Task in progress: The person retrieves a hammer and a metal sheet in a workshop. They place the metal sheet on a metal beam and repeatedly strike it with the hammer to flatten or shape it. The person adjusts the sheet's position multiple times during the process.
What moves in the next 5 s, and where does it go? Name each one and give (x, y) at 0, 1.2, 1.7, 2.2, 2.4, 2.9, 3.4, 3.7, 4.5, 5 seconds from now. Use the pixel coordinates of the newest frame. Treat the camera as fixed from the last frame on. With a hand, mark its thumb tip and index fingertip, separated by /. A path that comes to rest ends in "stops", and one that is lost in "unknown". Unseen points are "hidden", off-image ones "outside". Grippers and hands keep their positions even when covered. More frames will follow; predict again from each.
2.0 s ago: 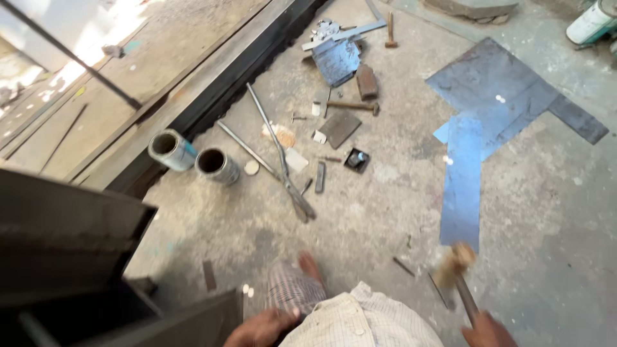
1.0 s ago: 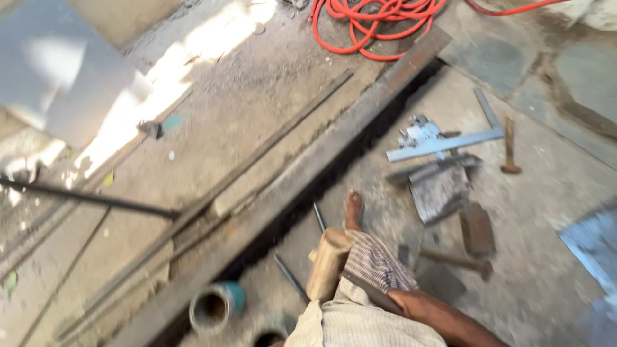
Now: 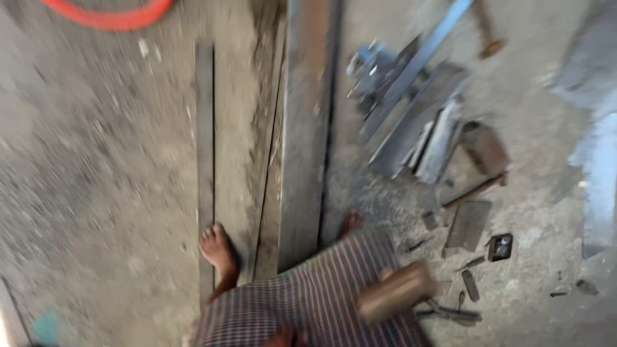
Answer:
wooden mallet: (398, 294) (407, 203) (407, 203) (407, 203) (407, 203) (406, 202) (413, 195) (346, 206) (321, 211) (333, 220)
notched metal sheet with folded edges: (436, 141) (429, 149) (411, 166) (272, 180) (258, 179) (263, 181) (255, 182) (259, 180) (256, 185) (253, 181)
left hand: (300, 293)/(287, 284) (309, 257)/(307, 235) (306, 221)/(308, 207) (255, 204)/(248, 188) (260, 207)/(241, 197) (266, 210)/(253, 208) (261, 210)/(253, 208) (264, 209)/(251, 207) (232, 207)/(207, 198) (226, 204)/(193, 199)
right hand: (445, 310)/(459, 311) (451, 150)/(450, 149) (382, 220)/(392, 207) (377, 231)/(383, 224) (392, 234)/(409, 234) (377, 228)/(385, 230) (398, 243)/(403, 243) (331, 253)/(335, 240) (318, 257)/(330, 240) (323, 268)/(332, 250)

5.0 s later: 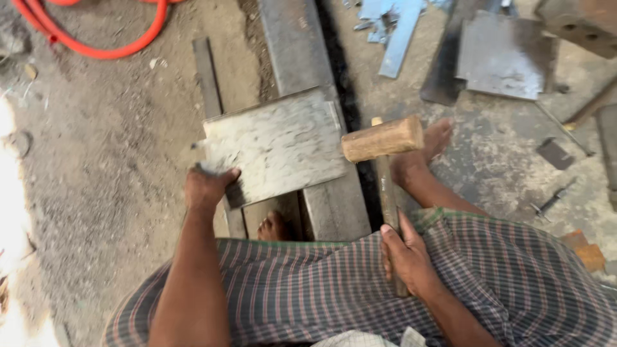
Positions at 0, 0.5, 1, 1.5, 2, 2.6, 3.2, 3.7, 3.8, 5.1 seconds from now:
wooden mallet: (383, 156) (437, 129) (372, 121) (389, 111) (366, 146) (339, 105) (334, 115) (373, 128) (358, 144) (339, 119)
notched metal sheet with folded edges: (275, 147) (277, 150) (276, 154) (273, 156) (267, 159) (265, 163) (264, 162) (267, 159) (265, 157) (263, 163)
left hand: (243, 173)/(207, 175) (239, 178)/(206, 180) (242, 179)/(209, 174) (239, 189)/(208, 191) (235, 186)/(202, 193) (234, 189)/(208, 197) (236, 190)/(203, 197) (237, 187)/(206, 194) (234, 185)/(203, 193) (233, 190)/(203, 197)
right hand: (386, 229)/(399, 208) (400, 216)/(410, 195) (377, 193)/(387, 167) (376, 211)/(395, 176) (371, 231)/(392, 201) (354, 187)/(367, 157) (354, 193)/(361, 171) (369, 218)/(386, 186) (374, 224)/(394, 193) (357, 197)/(366, 176)

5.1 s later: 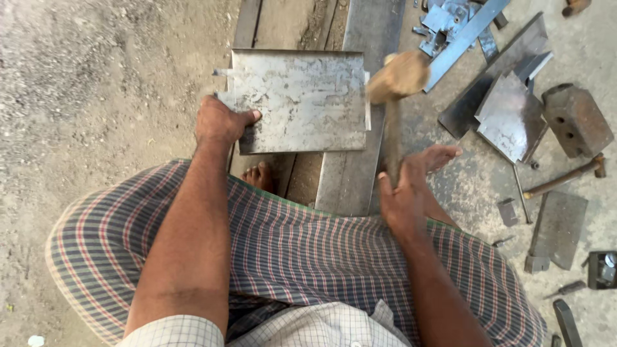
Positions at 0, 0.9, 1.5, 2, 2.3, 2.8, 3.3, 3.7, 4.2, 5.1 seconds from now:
wooden mallet: (394, 93) (400, 76) (412, 125) (403, 122) (398, 131) (360, 144) (463, 134) (427, 134) (462, 93) (436, 65)
notched metal sheet with folded edges: (299, 101) (300, 98) (301, 97) (396, 109) (396, 116) (346, 113) (306, 97) (293, 103) (295, 101) (293, 97)
left hand: (258, 113)/(218, 106) (260, 112)/(219, 104) (257, 112)/(223, 110) (368, 116)/(347, 99) (372, 92)/(372, 69) (306, 107)/(269, 69) (265, 94)/(246, 94) (253, 102)/(227, 98) stops
right hand: (384, 171)/(399, 156) (389, 157)/(406, 140) (393, 206)/(412, 193) (393, 198)/(412, 181) (394, 199)/(409, 182) (379, 214)/(383, 194) (424, 206)/(422, 197) (402, 190)/(394, 193) (412, 170)/(419, 158) (405, 156)/(412, 153)

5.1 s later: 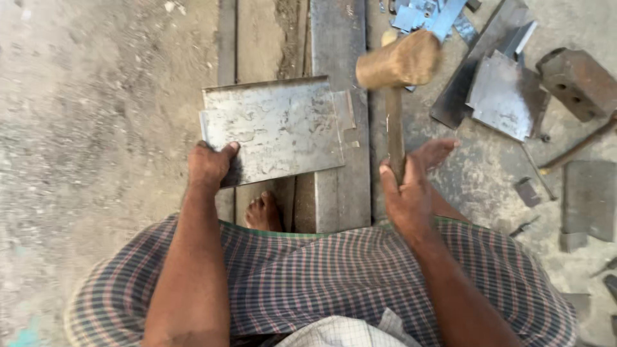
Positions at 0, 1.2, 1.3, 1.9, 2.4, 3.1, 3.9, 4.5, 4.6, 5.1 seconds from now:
wooden mallet: (395, 79) (375, 84) (363, 88) (399, 130) (382, 101) (386, 68) (380, 112) (400, 70) (400, 66) (382, 76)
right hand: (386, 169)/(394, 164) (373, 173)/(389, 162) (367, 163)/(387, 152) (382, 208)/(401, 186) (377, 189)/(397, 166) (374, 159)/(390, 160) (374, 193)/(392, 167) (364, 144)/(381, 138) (361, 142)/(377, 134) (354, 143)/(376, 136)

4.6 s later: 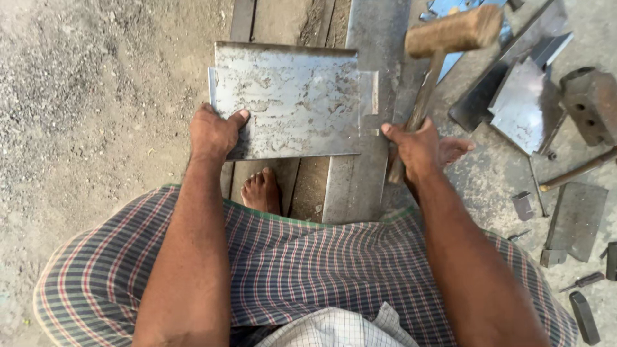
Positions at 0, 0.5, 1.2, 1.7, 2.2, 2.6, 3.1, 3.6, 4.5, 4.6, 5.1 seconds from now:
wooden mallet: (445, 48) (420, 57) (449, 99) (440, 129) (447, 125) (463, 129) (491, 131) (426, 185) (451, 165) (522, 168) (429, 131)
notched metal sheet with folded edges: (288, 100) (288, 101) (285, 99) (283, 98) (297, 108) (339, 120) (344, 108) (343, 95) stops
left hand: (246, 113)/(221, 119) (246, 114)/(219, 119) (245, 113)/(220, 119) (241, 114)/(216, 116) (256, 131)/(228, 146) (310, 146)/(285, 141) (329, 100)/(295, 105) (333, 92)/(299, 82) stops
right hand: (384, 127)/(402, 121) (375, 126)/(397, 122) (421, 191)/(443, 181) (415, 215)/(439, 190) (423, 208)/(445, 183) (432, 205)/(455, 184) (445, 200)/(470, 181) (401, 250)/(415, 233) (413, 232)/(433, 212) (442, 229)/(462, 208) (404, 197)/(419, 174)

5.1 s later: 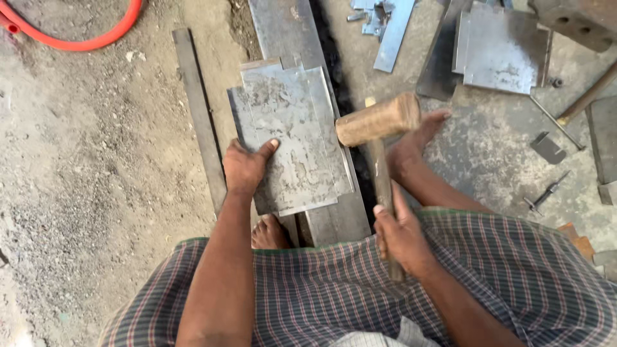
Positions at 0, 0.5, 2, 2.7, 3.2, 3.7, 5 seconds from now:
wooden mallet: (377, 137) (424, 73) (362, 110) (343, 105) (429, 132) (369, 184) (323, 139)
notched metal sheet with folded edges: (291, 139) (291, 142) (276, 142) (276, 142) (272, 138) (261, 139) (261, 140)
left hand: (278, 141)/(245, 143) (276, 147)/(249, 150) (263, 148)/(239, 157) (263, 148)/(239, 155) (259, 144)/(235, 148) (249, 144)/(221, 153) (248, 145)/(223, 152)
right hand: (377, 210)/(389, 178) (398, 168)/(417, 137) (354, 188)/(384, 156) (356, 191)/(378, 163) (400, 237)/(422, 200) (372, 256)/(397, 224) (339, 211)/(352, 179)

